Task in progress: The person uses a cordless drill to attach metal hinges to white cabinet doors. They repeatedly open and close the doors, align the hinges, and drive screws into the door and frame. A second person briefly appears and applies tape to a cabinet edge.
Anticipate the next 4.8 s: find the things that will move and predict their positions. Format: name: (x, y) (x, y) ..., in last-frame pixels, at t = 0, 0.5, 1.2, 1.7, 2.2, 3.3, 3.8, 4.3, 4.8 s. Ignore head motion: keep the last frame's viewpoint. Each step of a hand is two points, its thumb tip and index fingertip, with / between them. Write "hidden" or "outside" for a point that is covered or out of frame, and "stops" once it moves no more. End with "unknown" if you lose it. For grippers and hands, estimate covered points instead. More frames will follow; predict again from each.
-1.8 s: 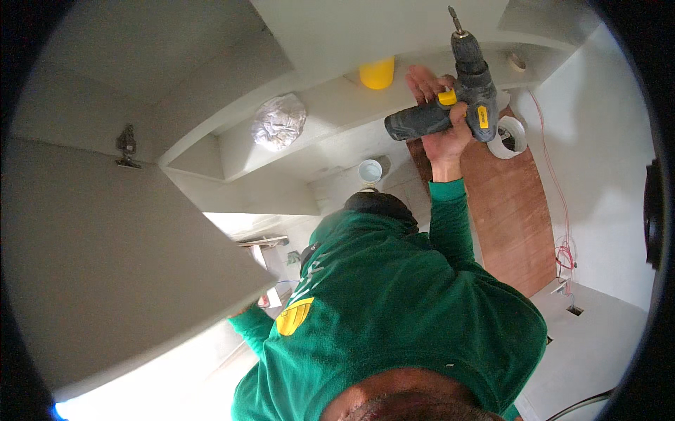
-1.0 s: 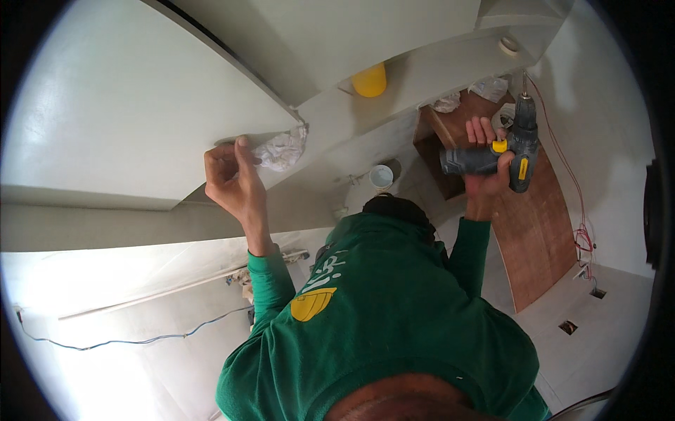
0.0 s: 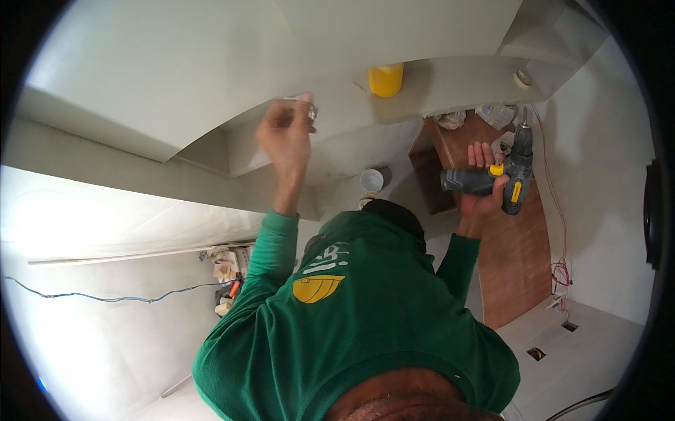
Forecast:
gray and yellow cordless drill: (514, 176) (521, 184) (492, 202) (439, 247) (406, 274) stops
left hand: (306, 96)/(306, 107) (327, 73)/(330, 79) (331, 57)/(331, 60) (319, 44)/(317, 51) (318, 40)/(316, 47) (345, 38)/(349, 45) (349, 41)/(356, 48) (344, 47)/(354, 53) (334, 47)/(347, 52)
right hand: (506, 182)/(496, 154) (511, 190)/(502, 161) (486, 199)/(481, 183) (431, 237)/(438, 249) (399, 267)/(393, 280) (399, 266)/(394, 274) stops

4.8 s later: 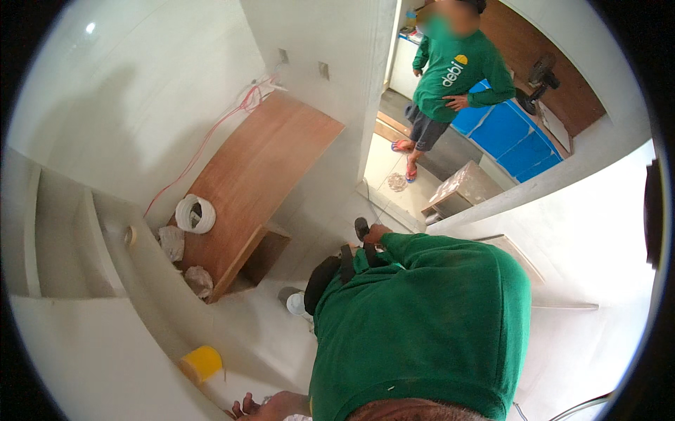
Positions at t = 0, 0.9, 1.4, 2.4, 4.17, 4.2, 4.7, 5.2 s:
gray and yellow cordless drill: (362, 228) (283, 206) (260, 280) (258, 284) (277, 257) (278, 253) (247, 301) (151, 384)
white cabinet door: (105, 363) (105, 363) (105, 363) (156, 388) (95, 278) (99, 264) (100, 224) (100, 224)
left hand: (224, 413)/(221, 400) outside outside outside (269, 326)/(264, 332) (266, 309)/(260, 316) (251, 307)/(211, 310) (165, 380)/(155, 399)
right hand: (363, 240)/(371, 239) (284, 222)/(286, 219) (268, 292)/(269, 286) (267, 295)/(269, 292) (289, 262)/(280, 256) (289, 262)/(279, 256) (262, 316)/(229, 303) (184, 381)/(159, 361)

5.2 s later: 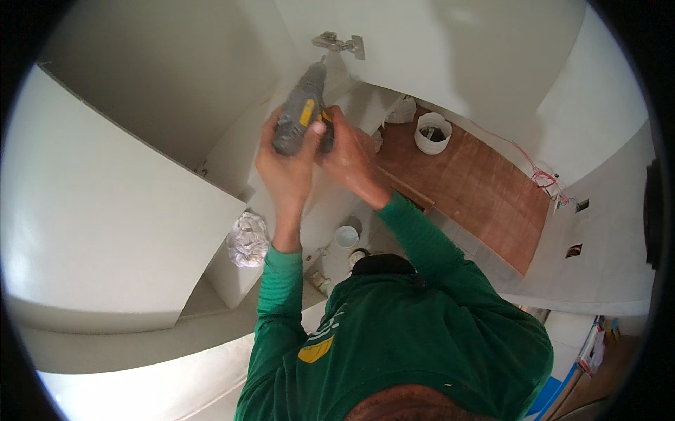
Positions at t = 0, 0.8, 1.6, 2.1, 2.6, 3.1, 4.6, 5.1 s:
gray and yellow cordless drill: (303, 109) (277, 98) (279, 97) (278, 93) (278, 92) stops
left hand: (320, 128)/(285, 112) (279, 103)/(265, 95) (281, 106)/(266, 96) (279, 98)/(264, 90) (279, 96)/(262, 86) (281, 96)/(264, 87) (283, 93)/(266, 86) (277, 91)/(264, 84)
right hand: (311, 144)/(328, 118) (283, 136)/(303, 107) (285, 136)/(303, 107) (282, 133)/(301, 105) (282, 129)/(302, 103) stops

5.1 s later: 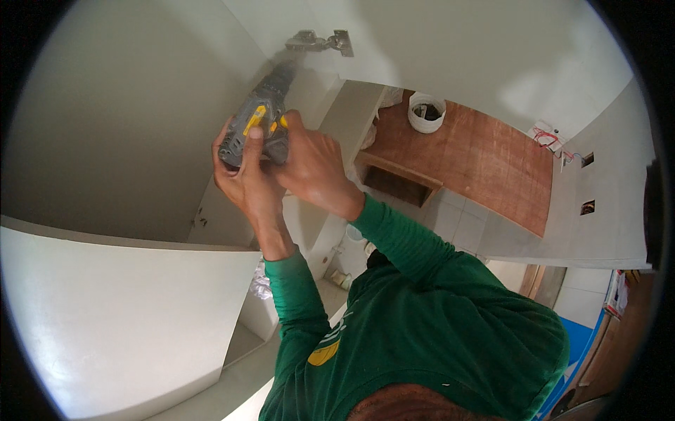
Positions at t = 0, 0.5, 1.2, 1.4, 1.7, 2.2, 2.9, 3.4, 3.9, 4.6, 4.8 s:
gray and yellow cordless drill: (256, 119) (258, 118) (259, 123) (258, 134) (197, 20) hidden outside (483, 151) (449, 157) (406, 157) (398, 162)
white cabinet door: (127, 321) (127, 321) (127, 321) (127, 321) (127, 321) (127, 321) (127, 321) (135, 331) (163, 356) outside outside
left hand: (255, 128)/(238, 120) (255, 125)/(241, 118) (253, 136)/(234, 135) (267, 143)/(230, 137) (294, 159)/(215, 139) (318, 169)/(299, 140) (310, 166)/(290, 141) (256, 202)/(192, 204) (281, 230)/(201, 262) outside outside
right hand: (271, 162)/(290, 130) (271, 160)/(289, 128) (272, 166)/(285, 123) (281, 173)/(286, 121) (238, 78)/(225, 2) unknown

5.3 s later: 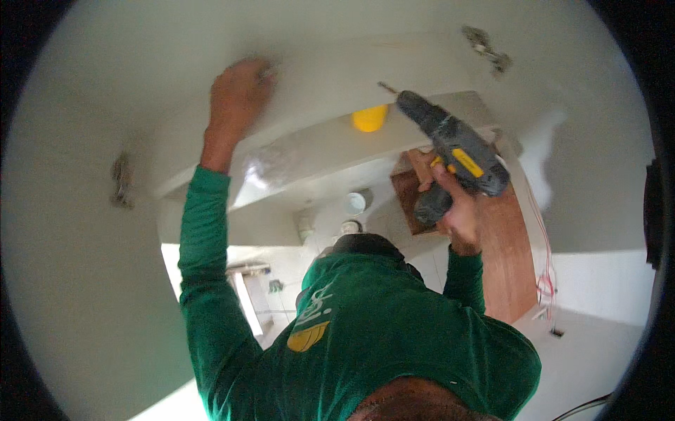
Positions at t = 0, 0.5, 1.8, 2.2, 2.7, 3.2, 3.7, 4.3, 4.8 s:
gray and yellow cordless drill: (457, 152) (465, 167) (468, 213) (471, 222) (455, 185) (441, 128) (409, 89) (425, 93) (421, 83)
small metal screw: hidden (272, 67) (445, 109) hidden hidden hidden hidden hidden hidden
left hand: (268, 79)/(263, 68) (269, 72)/(261, 72) (442, 85)/(450, 96) (461, 104)/(468, 117) (474, 87)/(479, 98) (495, 67)/(496, 81) (470, 53)/(474, 64) (462, 49)/(468, 61) (465, 49)/(471, 64)
right hand: (433, 165)/(431, 155) (440, 182)/(442, 174) (434, 215)/(449, 202) (437, 220)/(455, 207) (424, 223)/(458, 181) (417, 170)/(452, 134) (387, 125)/(428, 102) (396, 122)/(441, 106) (395, 114)/(438, 99)

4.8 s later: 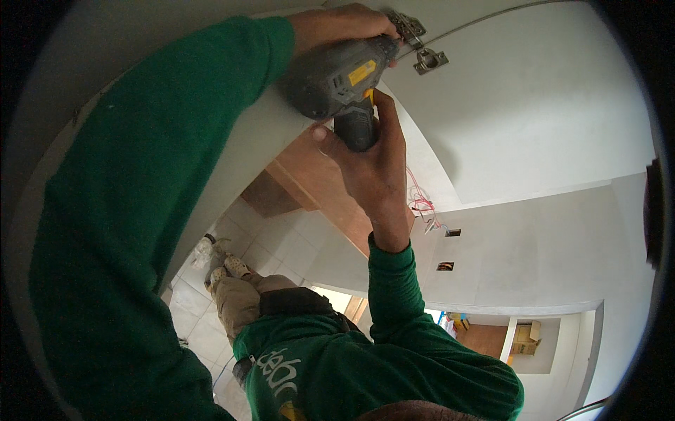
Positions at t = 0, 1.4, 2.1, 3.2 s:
gray and yellow cordless drill: (340, 81) (338, 62) (368, 53) (367, 62)
left hand: (400, 37)/(387, 50) outside/(375, 0) outside outside/(386, 11)
right hand: (312, 133)/(356, 100) (301, 112)/(353, 83) (301, 102)/(358, 77) (309, 116)/(346, 91)

